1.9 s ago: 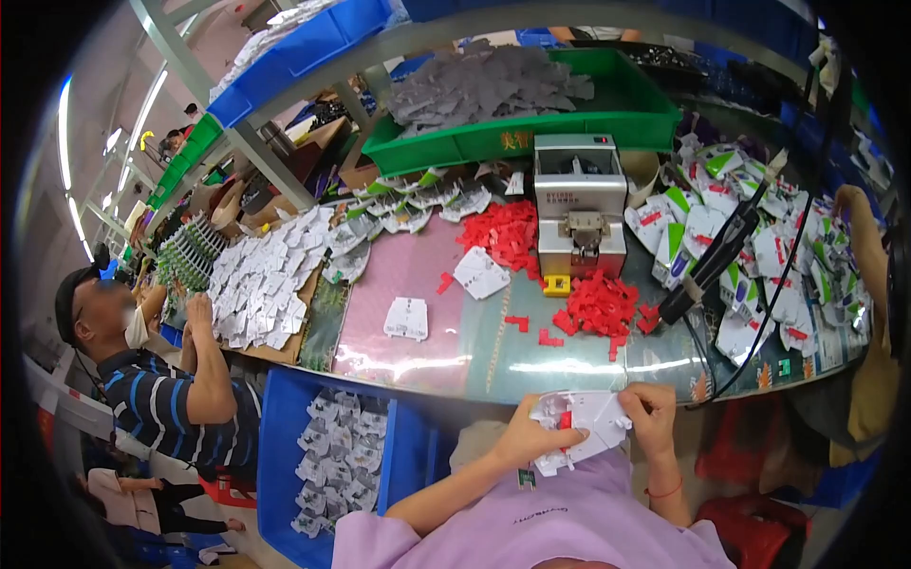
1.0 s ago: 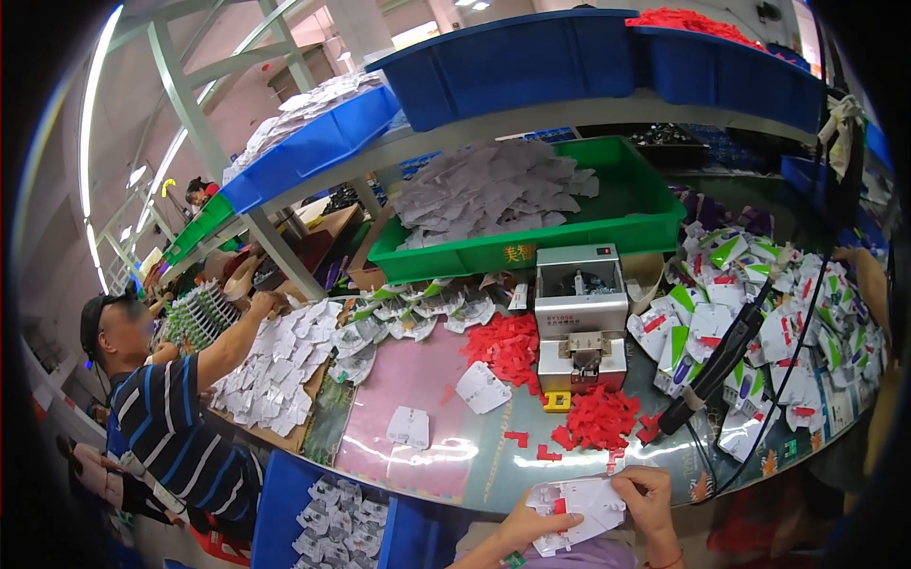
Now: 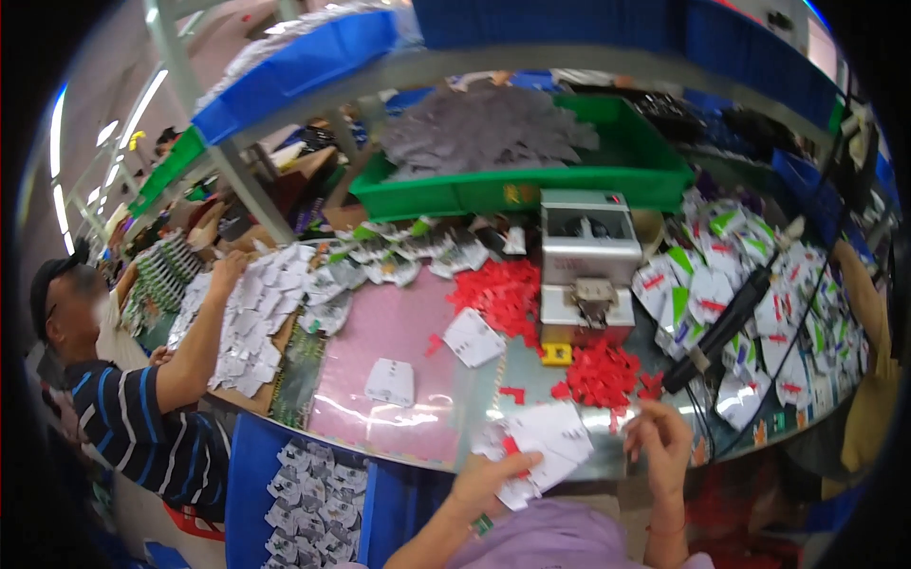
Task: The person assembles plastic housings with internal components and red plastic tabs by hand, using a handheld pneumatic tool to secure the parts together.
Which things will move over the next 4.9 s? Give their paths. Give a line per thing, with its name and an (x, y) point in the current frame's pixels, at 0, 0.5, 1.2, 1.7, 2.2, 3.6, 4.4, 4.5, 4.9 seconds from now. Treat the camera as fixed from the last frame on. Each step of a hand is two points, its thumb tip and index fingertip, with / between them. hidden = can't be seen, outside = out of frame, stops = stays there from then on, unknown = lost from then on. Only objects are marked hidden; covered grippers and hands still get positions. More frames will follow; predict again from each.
white plastic housing with cover and red tabs: (534, 451) (517, 441) (525, 418) (528, 402) (537, 402) (555, 415) (570, 418) (567, 414) (567, 408)
black hanging power screwdriver: (722, 329) (722, 329) (707, 275) (651, 232) (639, 282) (635, 225) (636, 296) (639, 305) (646, 307)
left hand: (538, 460)/(530, 426) (521, 449)/(514, 417) (531, 424)/(525, 399) (535, 404)/(521, 384) (547, 403)/(535, 383) (561, 414)/(557, 395) (577, 424)/(581, 392) (579, 416)/(580, 391) (578, 410)/(580, 387)
right hand: (644, 423)/(639, 407) (704, 383)/(725, 360) (642, 320)/(648, 291) (584, 283)/(589, 271) (579, 353)/(576, 340) (583, 277)/(589, 279) (570, 374)/(583, 370) (575, 387)/(588, 375) (583, 366)/(596, 360)

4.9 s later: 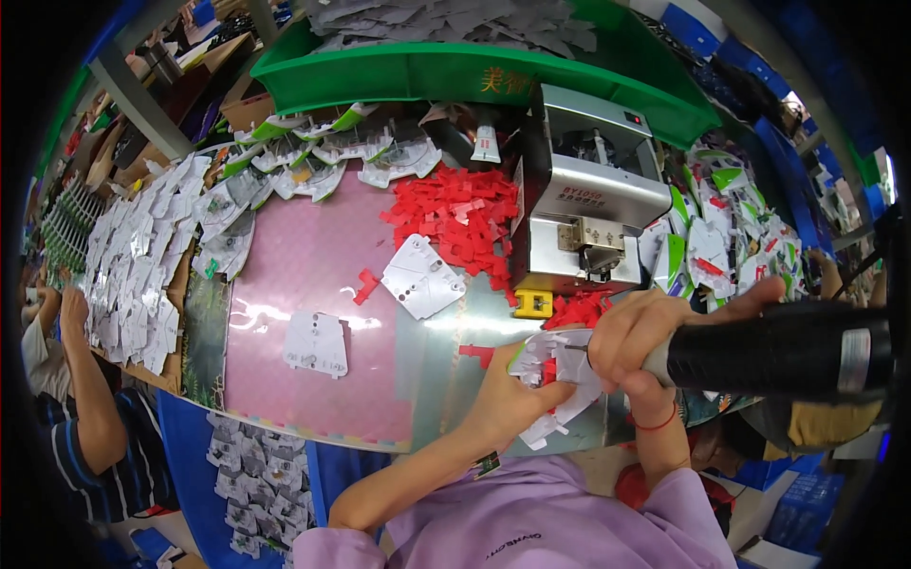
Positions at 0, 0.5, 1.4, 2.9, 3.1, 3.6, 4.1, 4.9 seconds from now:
white plastic housing with cover and red tabs: (557, 381) (530, 357) (539, 365) (578, 414) (617, 356) (721, 232) hidden hidden
black hanging power screwdriver: (769, 356) (736, 208) (719, 420) (721, 359) (727, 360) (721, 347) (720, 336) (729, 330)
left hand: (575, 390)/(577, 359) (542, 364)/(534, 328) (555, 372)/(548, 337) (587, 432)/(592, 381) (634, 373)/(620, 330) (706, 248)/(709, 189) (627, 364)/(673, 338) (466, 359)/(479, 327)
right hand: (626, 376)/(638, 364) (613, 228)/(622, 220) (589, 441)/(634, 386) (633, 380)/(647, 374) (659, 367)/(670, 351) (653, 363)/(671, 350) (657, 357)/(691, 336) (684, 383)/(738, 394)

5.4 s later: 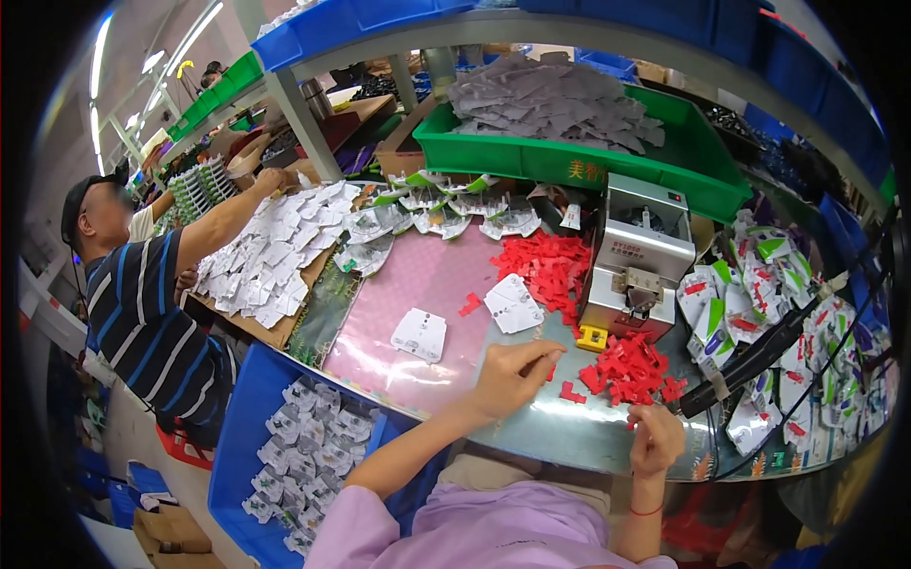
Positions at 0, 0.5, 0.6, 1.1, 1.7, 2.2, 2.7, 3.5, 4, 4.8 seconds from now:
left hand: (553, 360)/(556, 349) (576, 374)/(579, 369) (574, 370)/(578, 365) (574, 375)/(578, 369) (572, 375)/(578, 369) (575, 371)/(581, 367) (574, 351)/(575, 346) (457, 183)/(462, 192) (465, 181)/(473, 186) (474, 190)/(474, 194)
right hand: (639, 419)/(641, 414) (567, 437)/(569, 430) (559, 433)/(561, 428) (561, 424)/(561, 413) (558, 422)/(560, 414) stops

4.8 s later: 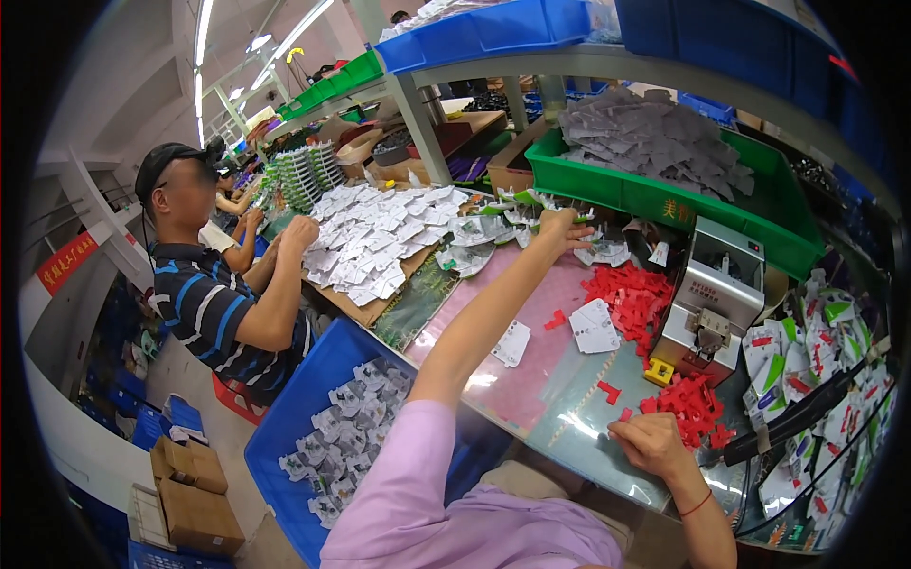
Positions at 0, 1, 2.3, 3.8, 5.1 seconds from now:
white and grey housing with dangling circuit board: (562, 223) (580, 263) (617, 398) (579, 395) (590, 410)
left hand: (575, 215)/(575, 219) (573, 293)/(579, 276) (629, 447)/(613, 398) (577, 428)/(583, 405) (585, 441)/(594, 419)
right hand: (614, 439)/(617, 435) (629, 435)/(628, 427) (603, 429)/(616, 399) (704, 444)/(708, 426) (647, 466)/(661, 460)

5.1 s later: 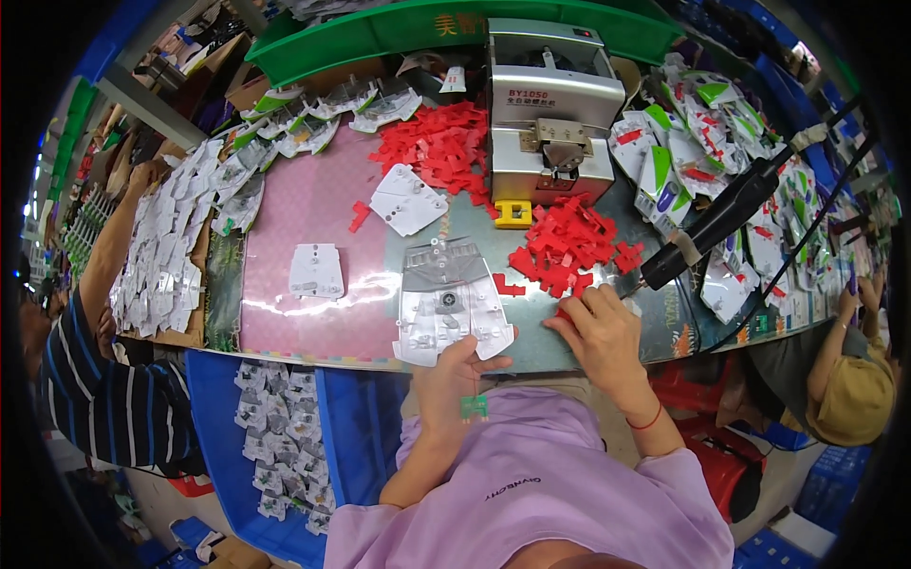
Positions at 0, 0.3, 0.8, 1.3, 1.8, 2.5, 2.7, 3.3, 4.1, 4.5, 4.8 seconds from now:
white and grey housing with dangling circuit board: (450, 300) (449, 301) (456, 306) (459, 314) (469, 317) (445, 332) (436, 365) (481, 393) (458, 386) (472, 408) (477, 411)
red plastic tab: (564, 304) (541, 316) (489, 320) (480, 325) (477, 327) (457, 355) (439, 380) (479, 407) (455, 403) (463, 422) (470, 425)
red plastic tab: (359, 215) (359, 215) (359, 215) (359, 215) (359, 215) (359, 215) (359, 215) (359, 215) (369, 275) (446, 393) (455, 396)
left hand: (465, 341)/(462, 306) (468, 341)/(460, 307) (485, 348)/(472, 331) (488, 352)/(477, 333) (492, 360)/(446, 320) (441, 366)/(416, 342) (424, 382)/(417, 358) (457, 408)/(463, 382) (436, 398)/(446, 357) (446, 410)/(468, 372) (448, 411)/(469, 372)
right hand: (557, 326)/(569, 313) (548, 337)/(555, 324) (518, 340)/(509, 333) (517, 349)/(497, 340) (515, 356)/(494, 337) (484, 378)/(467, 370) (515, 341)/(506, 334) (457, 242)/(447, 230) (376, 264)/(369, 253) (453, 382)/(443, 372) (455, 389)/(447, 380)

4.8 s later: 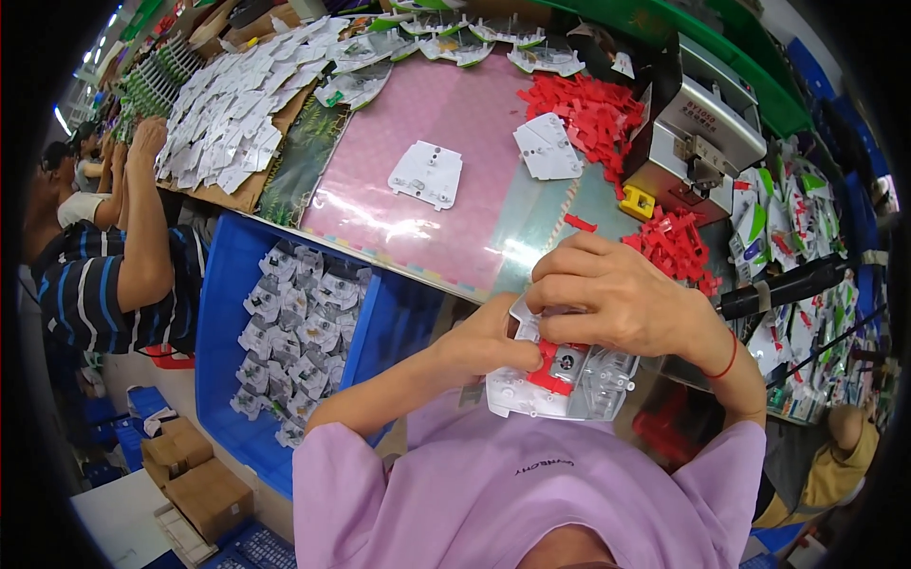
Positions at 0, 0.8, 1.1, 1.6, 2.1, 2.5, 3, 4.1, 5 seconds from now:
white and grey housing with dangling circuit board: (561, 370) (553, 344) (555, 347) (569, 296) (611, 304) (616, 307) (634, 303) (638, 313) (625, 313)
red plastic tab: (549, 381) (542, 364) (544, 364) (559, 315) (591, 321) (602, 323) (624, 325) (624, 334) (610, 325)
red plastic tab: (559, 346) (550, 328) (553, 331) (560, 276) (595, 284) (603, 285) (625, 281) (631, 288) (613, 299)
white plastic cover plate: (548, 148) (548, 148) (557, 159) (636, 181) (645, 312) (646, 304) (666, 307) (668, 321) (648, 310)
left hand: (535, 360)/(564, 330) (529, 348)/(553, 320) (531, 351)/(552, 324) (544, 302)/(567, 272) (583, 305)/(600, 279) (594, 308)/(612, 282) (612, 301)/(625, 277) (623, 311)/(640, 291) (606, 324)/(621, 277)
right hand: (562, 339)/(562, 327) (541, 183)/(521, 174) (542, 135)/(528, 135) (686, 177)/(680, 161) (681, 287)/(682, 278) (693, 281)/(680, 270) (693, 309)/(691, 287) (695, 333)/(696, 310) (623, 367)/(658, 274)

